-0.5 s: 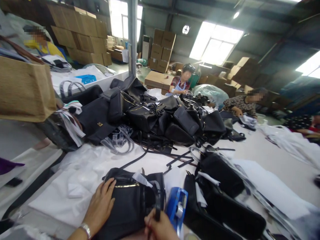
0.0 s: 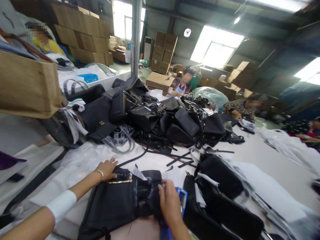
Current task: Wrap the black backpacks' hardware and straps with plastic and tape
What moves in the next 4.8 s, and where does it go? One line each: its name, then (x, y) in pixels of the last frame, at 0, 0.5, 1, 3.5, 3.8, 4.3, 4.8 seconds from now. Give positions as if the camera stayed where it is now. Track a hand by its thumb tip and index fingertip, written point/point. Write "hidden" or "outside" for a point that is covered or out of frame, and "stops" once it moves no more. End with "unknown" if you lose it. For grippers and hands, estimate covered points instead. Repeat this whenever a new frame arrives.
black backpack with gold zipper: (122, 201) (122, 204) (131, 210) (142, 197) (140, 195) (137, 193) (139, 192)
left hand: (115, 176)/(117, 165) (109, 180)/(105, 176) (107, 208)/(103, 211) (124, 222)/(129, 212) (124, 221)/(128, 212) unknown

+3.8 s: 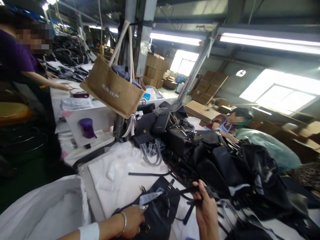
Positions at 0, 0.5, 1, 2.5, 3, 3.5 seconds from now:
black backpack with gold zipper: (155, 217) (155, 212) (153, 214) (170, 192) (170, 192) (141, 215)
right hand: (199, 184)/(199, 181) (194, 169)/(194, 164) (161, 214)/(156, 207) unknown

